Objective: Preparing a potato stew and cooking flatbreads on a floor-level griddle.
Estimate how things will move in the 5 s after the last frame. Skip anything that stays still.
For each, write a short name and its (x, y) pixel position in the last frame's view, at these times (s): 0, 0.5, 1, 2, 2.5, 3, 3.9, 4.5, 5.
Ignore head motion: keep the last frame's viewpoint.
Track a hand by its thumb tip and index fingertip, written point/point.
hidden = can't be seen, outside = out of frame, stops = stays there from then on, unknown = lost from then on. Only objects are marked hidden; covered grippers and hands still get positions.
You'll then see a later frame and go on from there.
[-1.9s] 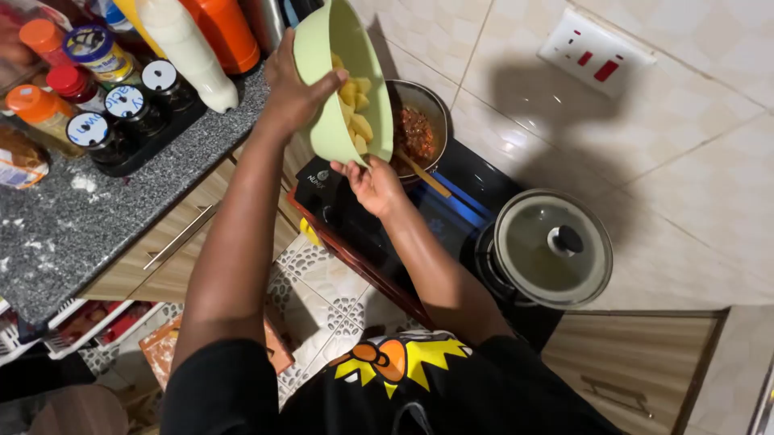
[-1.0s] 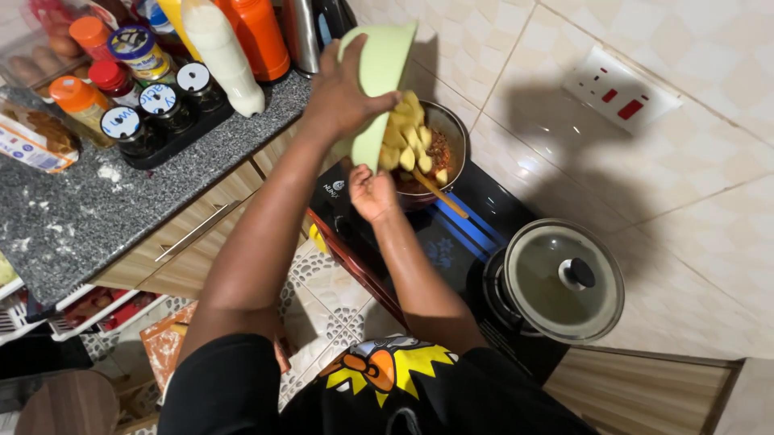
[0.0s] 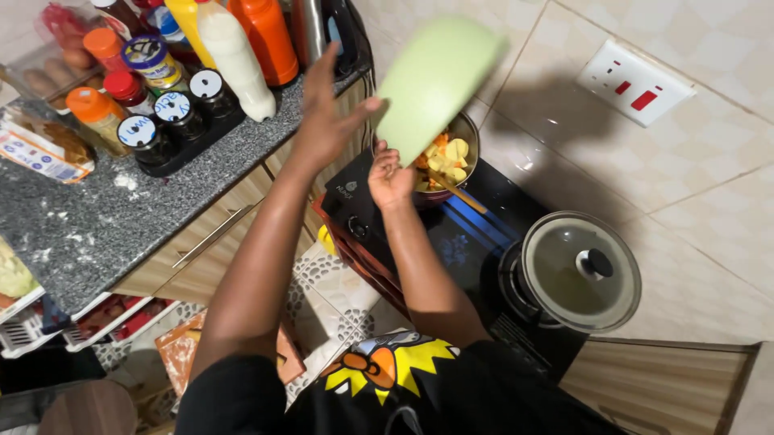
light green plastic bowl: (435, 82) (420, 78) (400, 89) hidden outside hidden hidden hidden hidden
wooden spoon: (457, 192) (457, 192) (457, 192) (457, 192) (457, 192) (457, 192) (435, 153) (448, 136) (464, 108)
left hand: (385, 101)/(336, 41) (218, 246)/(202, 231) (260, 254)/(257, 242) (492, 417)/(487, 407) (396, 382)/(395, 378) (324, 366)/(326, 366) (308, 244)/(310, 246) (308, 271)/(309, 269) (335, 227)/(339, 225)
right hand: (406, 143)/(383, 140) (389, 142)/(374, 137) (412, 165)/(415, 163) outside outside (551, 343)/(607, 336) (465, 165)/(459, 168) (490, 143)/(494, 150) (503, 120)/(505, 129)

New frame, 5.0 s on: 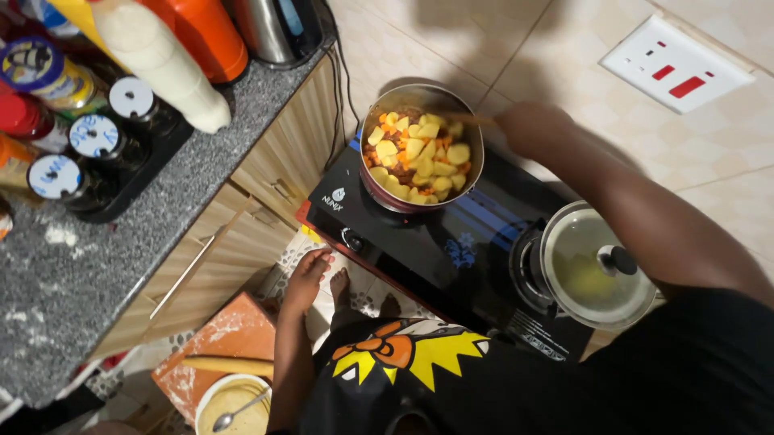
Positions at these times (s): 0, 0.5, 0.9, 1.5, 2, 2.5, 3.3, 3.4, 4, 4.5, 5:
wooden spoon: (460, 117) (443, 170) (452, 162) (440, 175) (434, 142) (428, 160) (391, 173) (402, 156) (416, 173) (454, 119) (439, 170)
left hand: (326, 256)/(330, 251) (294, 228)/(298, 224) (293, 221)/(298, 216) (285, 226)/(289, 222) (283, 225)/(287, 222) (272, 234)/(278, 232) (287, 225)/(293, 225) (286, 226)/(292, 225) (275, 234)/(280, 232) (281, 229)/(286, 228) (282, 227)/(286, 226)
right hand: (505, 127)/(507, 135) (476, 171)/(468, 175) (479, 190)/(480, 170) (493, 208)/(501, 214) (468, 167)/(471, 167) (457, 167)/(452, 166) (442, 197)/(425, 192) (446, 185)/(430, 177) (446, 183)/(446, 192) (496, 147)/(497, 150) (466, 185)/(463, 182)

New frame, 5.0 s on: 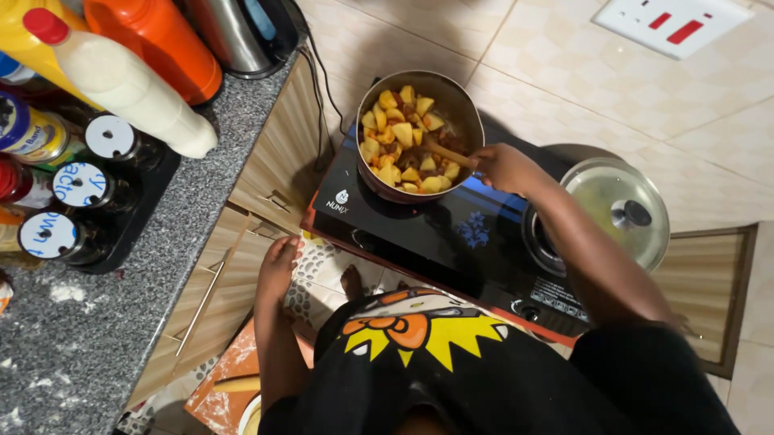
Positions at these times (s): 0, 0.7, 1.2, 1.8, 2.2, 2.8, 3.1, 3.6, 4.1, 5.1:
wooden spoon: (447, 153) (452, 164) (483, 155) (436, 176) (468, 158) (425, 154) (430, 161) (411, 168) (415, 161) (407, 161)
left hand: (295, 239)/(297, 237) (296, 246)/(299, 243) (292, 249)/(296, 246) (285, 244)/(288, 240) (281, 250)/(285, 248) (279, 245)/(282, 243) (283, 243)/(285, 241) stops
right hand: (476, 163)/(470, 160) (473, 174)/(465, 180) (513, 158)/(518, 151) (463, 192)/(448, 178) (508, 178)/(498, 175) (463, 175)/(455, 171) (465, 178)/(459, 176) (453, 183)/(449, 174) (459, 173)/(453, 172) (449, 171)/(448, 169)

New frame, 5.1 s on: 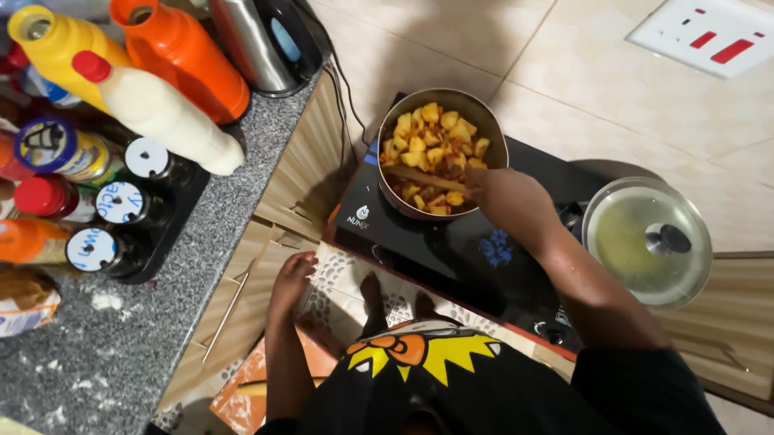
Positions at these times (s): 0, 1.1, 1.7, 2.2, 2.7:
left hand: (310, 255)/(312, 253) outside outside outside outside
right hand: (473, 191)/(472, 189) (472, 175)/(468, 152) outside outside outside

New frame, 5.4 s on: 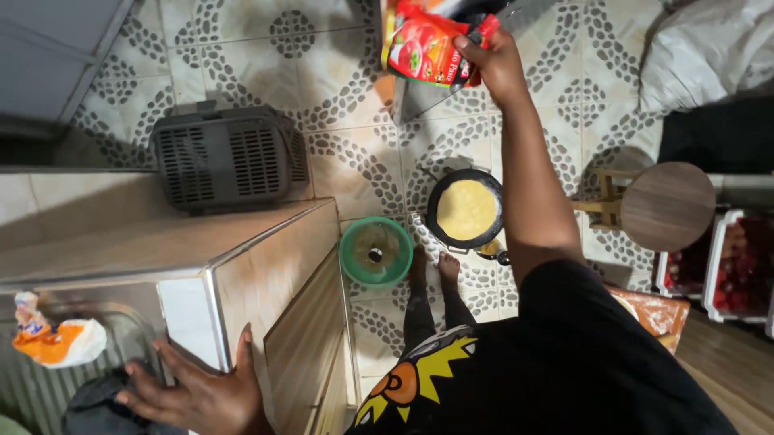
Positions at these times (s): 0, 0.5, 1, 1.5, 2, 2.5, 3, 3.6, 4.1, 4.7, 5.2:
red tomato paste pouch: (433, 51) (419, 16) outside (519, 284) outside outside outside outside outside outside outside
small red screw cap: (490, 24) (509, 85) (531, 153) (554, 227) outside outside outside outside outside stops
dark grey fridge door: (466, 75) (453, 36) (449, 21) (449, 21) (449, 21) (449, 21) hidden hidden hidden hidden hidden
left hand: (250, 332)/(154, 343) (244, 312)/(156, 320) (243, 324)/(155, 335) (509, 306)/(501, 264) outside outside outside outside outside outside outside

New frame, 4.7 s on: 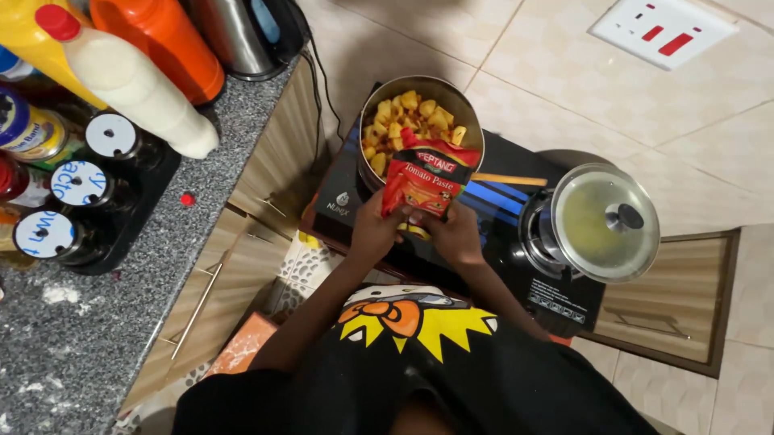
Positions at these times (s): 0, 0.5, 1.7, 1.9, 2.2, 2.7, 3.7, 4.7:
red tomato paste pouch: (426, 184) (443, 179) (450, 163) (445, 151) (457, 136) (471, 132) (383, 196) (427, 197)
left hand: (411, 207)/(401, 190) (427, 211)/(429, 220) (457, 189)/(459, 191) (456, 167)/(457, 178) (472, 153)/(471, 162) (487, 140)/(486, 151) (375, 210)/(377, 174) (433, 182)/(426, 173)
right hand: (411, 212)/(421, 210) (440, 191)/(448, 192) (426, 177)/(460, 153) (425, 158)/(455, 143) (444, 139)/(466, 124) (462, 129)/(471, 117) (388, 217)/(389, 180) (426, 195)/(438, 171)

